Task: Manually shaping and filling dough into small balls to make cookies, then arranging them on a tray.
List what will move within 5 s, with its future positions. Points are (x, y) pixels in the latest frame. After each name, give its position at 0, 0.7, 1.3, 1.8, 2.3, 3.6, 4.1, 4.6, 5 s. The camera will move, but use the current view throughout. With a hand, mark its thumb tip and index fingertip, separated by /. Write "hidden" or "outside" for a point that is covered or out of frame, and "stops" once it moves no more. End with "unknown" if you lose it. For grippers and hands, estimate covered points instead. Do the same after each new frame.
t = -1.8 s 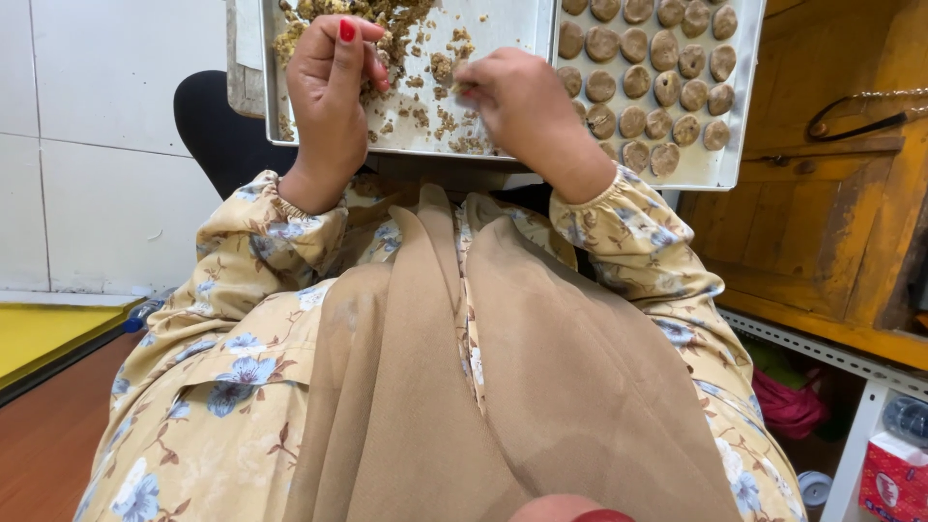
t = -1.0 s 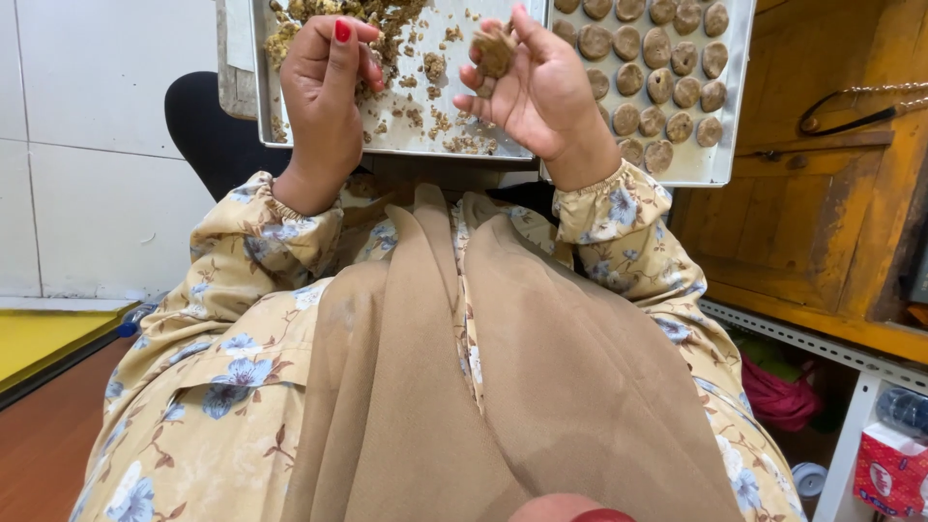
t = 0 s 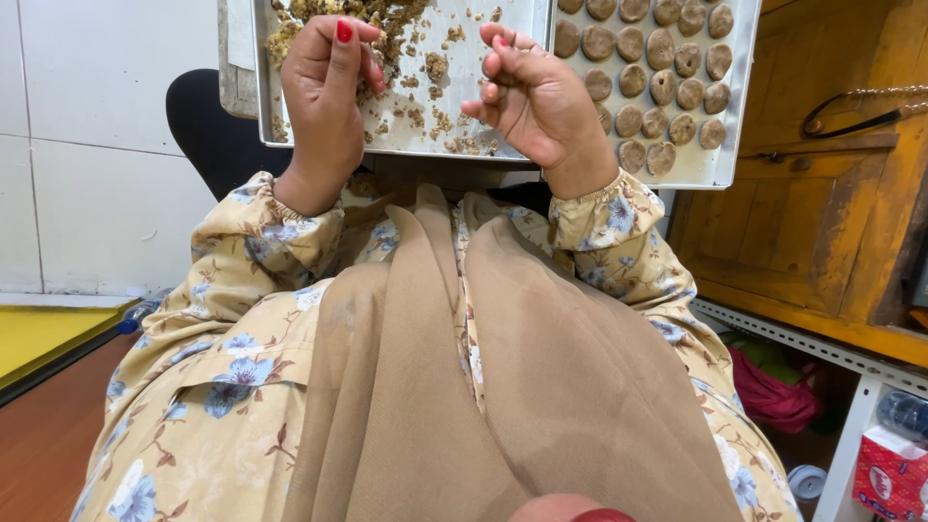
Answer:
small brown cookie dough piece: (503, 75) (490, 98) (495, 77) (492, 75) (488, 72) hidden hidden (502, 136) (483, 132)
left hand: (345, 31)/(375, 41) (345, 30)/(373, 41) (344, 29)/(374, 40) (345, 31)/(375, 42) (382, 35)/(388, 6) (398, 80)/outside (391, 61)/outside (400, 96)/outside (366, 76)/outside
right hand: (500, 44)/(486, 35) (486, 77)/(469, 34) (495, 52)/(472, 43) (507, 36)/(488, 57) (495, 56)/(461, 34) (519, 9)/outside (498, 37)/outside unknown

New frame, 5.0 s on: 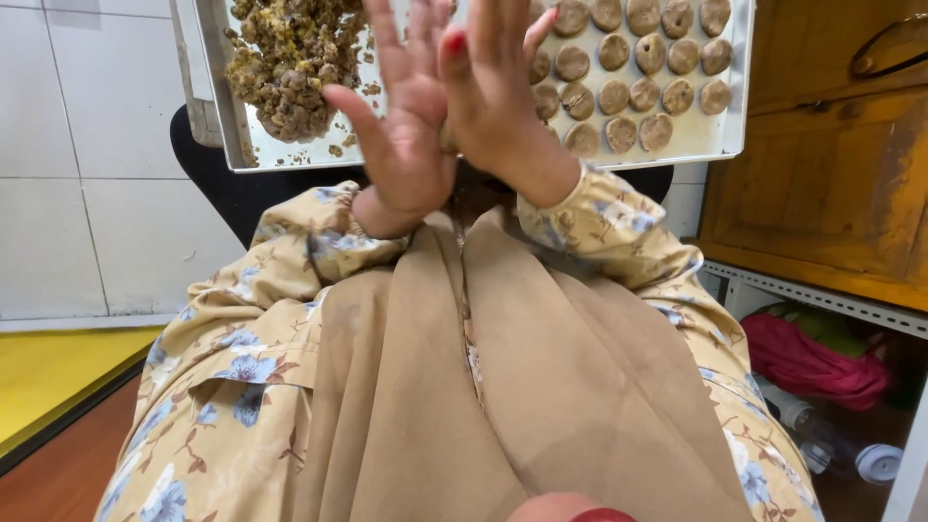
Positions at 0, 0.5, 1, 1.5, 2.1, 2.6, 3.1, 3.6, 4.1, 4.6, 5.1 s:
small brown cookie dough piece: (450, 139) (455, 140) (461, 140) (467, 140) (445, 127) (445, 111) (445, 92) (438, 85) (406, 95) (409, 109) (408, 92)
left hand: (325, 100)/outside (297, 96)/outside (324, 100)/outside (384, 64)/(490, 9) (360, 20)/outside (395, 12)/outside (341, 12)/outside (445, 17)/outside (323, 26)/outside (318, 52)/outside (310, 47)/outside
right hand: (453, 52)/outside (430, 119)/(451, 15) (428, 135)/(453, 11) (460, 69)/outside (465, 10)/outside unknown

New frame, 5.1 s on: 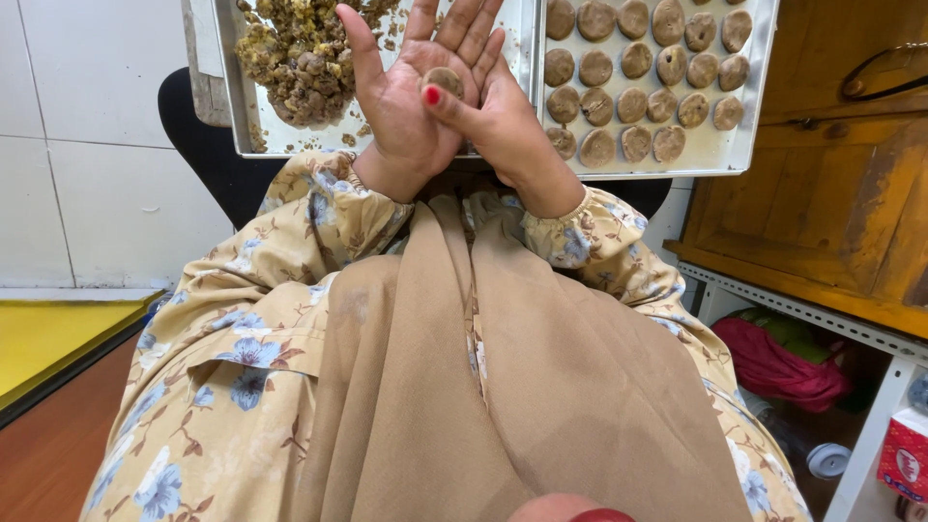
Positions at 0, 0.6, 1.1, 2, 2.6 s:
small brown cookie dough piece: (442, 86) (436, 103) (517, 131) (714, 145) (725, 135)
left hand: (337, 27)/outside (307, 27)/outside (321, 34)/outside (384, 51)/(380, 18) (285, 9)/(311, 3)
right hand: (431, 88)/(450, 31) (463, 83)/(472, 24) (506, 134)/(522, 118) (713, 141)/(717, 135) (542, 101)/(548, 72)

